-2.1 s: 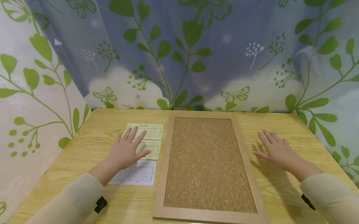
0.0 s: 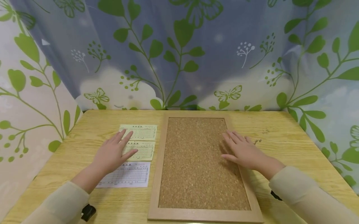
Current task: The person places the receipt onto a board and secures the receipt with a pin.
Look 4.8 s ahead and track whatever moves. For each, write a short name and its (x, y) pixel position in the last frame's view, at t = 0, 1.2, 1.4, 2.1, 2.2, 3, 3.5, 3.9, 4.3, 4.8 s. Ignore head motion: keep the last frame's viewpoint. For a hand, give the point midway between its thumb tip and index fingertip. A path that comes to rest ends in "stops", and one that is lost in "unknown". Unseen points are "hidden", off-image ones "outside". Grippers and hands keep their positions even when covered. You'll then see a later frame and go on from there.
left hand: (137, 139) (134, 142) (134, 143) (132, 145) (133, 145) (130, 148) (128, 150) (127, 150) (125, 151) (123, 151)
right hand: (220, 143) (200, 146) unknown

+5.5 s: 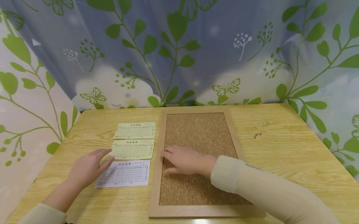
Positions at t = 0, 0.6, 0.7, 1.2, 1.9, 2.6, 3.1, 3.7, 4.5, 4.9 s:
left hand: (117, 152) (114, 155) (113, 156) (109, 161) (107, 165) (108, 164) (108, 164) (103, 164) (100, 165) (99, 165)
right hand: (163, 159) (160, 163) (158, 164) (155, 167) (151, 171) (147, 178) (149, 177) (147, 167) (150, 169) (149, 169)

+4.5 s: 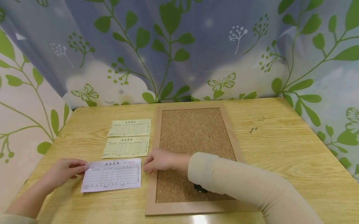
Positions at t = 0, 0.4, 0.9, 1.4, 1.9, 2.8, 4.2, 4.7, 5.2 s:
white paper receipt: (113, 175) (112, 174) (113, 175) (119, 174) (123, 173) (127, 169) (138, 167) (143, 165) (147, 165)
left hand: (94, 164) (94, 165) (95, 166) (100, 167) (102, 168) (106, 164) (116, 162) (120, 161) (125, 159)
right hand: (146, 167) (145, 167) (143, 170) (148, 167) (152, 168) (156, 164) (166, 163) (170, 162) (174, 162)

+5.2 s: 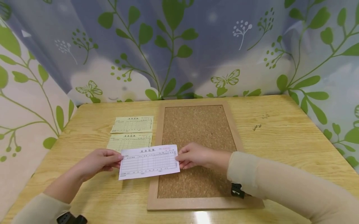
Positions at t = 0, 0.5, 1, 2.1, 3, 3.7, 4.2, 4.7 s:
white paper receipt: (149, 162) (156, 161) (160, 161) (169, 161) (180, 159) (187, 158) (192, 153) (194, 155)
left hand: (128, 156) (133, 155) (137, 155) (145, 155) (155, 152) (161, 150) (165, 148) (168, 147)
right hand: (177, 159) (182, 158) (186, 159) (194, 159) (205, 157) (210, 156) (214, 151) (218, 154)

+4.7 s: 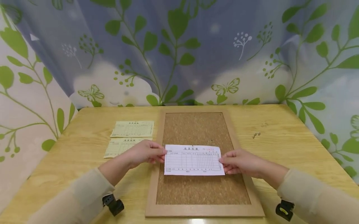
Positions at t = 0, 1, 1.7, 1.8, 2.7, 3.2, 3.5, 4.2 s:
white paper receipt: (194, 160) (198, 155) (197, 152) (197, 152) (199, 148) (200, 145) (198, 144) (199, 140)
left hand: (168, 152) (172, 148) (172, 144) (172, 144) (175, 146) (176, 146) (175, 144) (175, 141)
right hand: (218, 160) (221, 156) (219, 153) (220, 152) (221, 149) (221, 146) (220, 145) (220, 141)

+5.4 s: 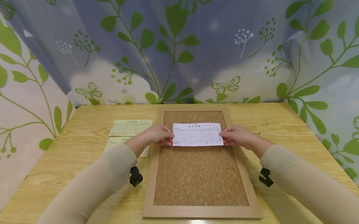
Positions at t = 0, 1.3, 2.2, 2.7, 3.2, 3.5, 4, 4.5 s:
white paper receipt: (197, 134) (197, 131) (197, 130) (197, 130) (197, 129) (196, 128) stops
left hand: (175, 137) (175, 133) (176, 131) (177, 130) (177, 128) (176, 127) stops
right hand: (217, 135) (217, 132) (216, 131) (216, 130) (214, 128) (213, 127) (214, 125) (214, 121)

